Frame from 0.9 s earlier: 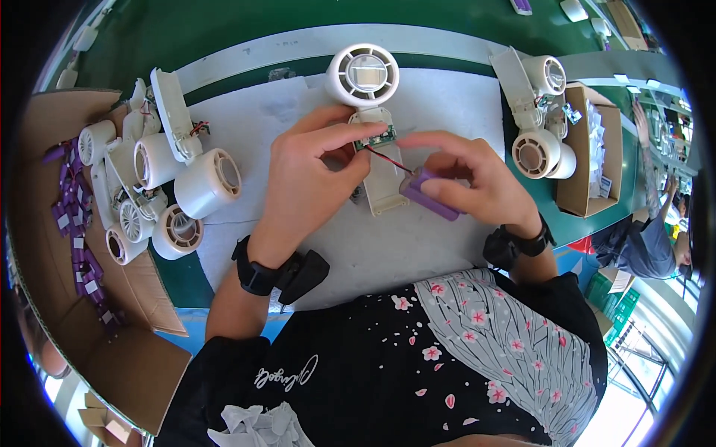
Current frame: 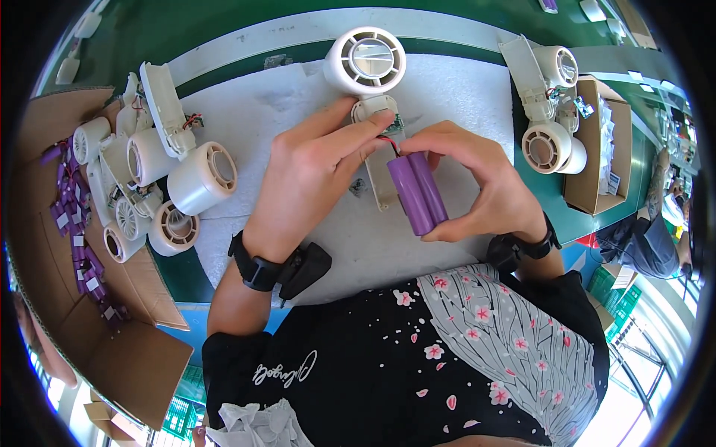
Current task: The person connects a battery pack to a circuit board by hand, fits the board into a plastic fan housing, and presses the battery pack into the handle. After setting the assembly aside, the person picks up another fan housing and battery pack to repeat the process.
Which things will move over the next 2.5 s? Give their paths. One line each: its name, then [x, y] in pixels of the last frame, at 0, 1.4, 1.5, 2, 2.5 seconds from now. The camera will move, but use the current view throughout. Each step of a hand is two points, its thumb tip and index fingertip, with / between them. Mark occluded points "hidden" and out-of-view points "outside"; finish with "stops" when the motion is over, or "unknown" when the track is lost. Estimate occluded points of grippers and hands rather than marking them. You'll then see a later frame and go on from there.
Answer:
purple battery pack: [417, 193] [393, 174] stops
left hand: [376, 148]/[388, 113] [377, 167]/[389, 114] [377, 166]/[390, 112] [374, 168]/[386, 114] [376, 158]/[384, 108]
right hand: [428, 236]/[404, 153] [408, 207]/[422, 182] [410, 206]/[423, 183] [408, 203]/[426, 185] [406, 205]/[386, 137]

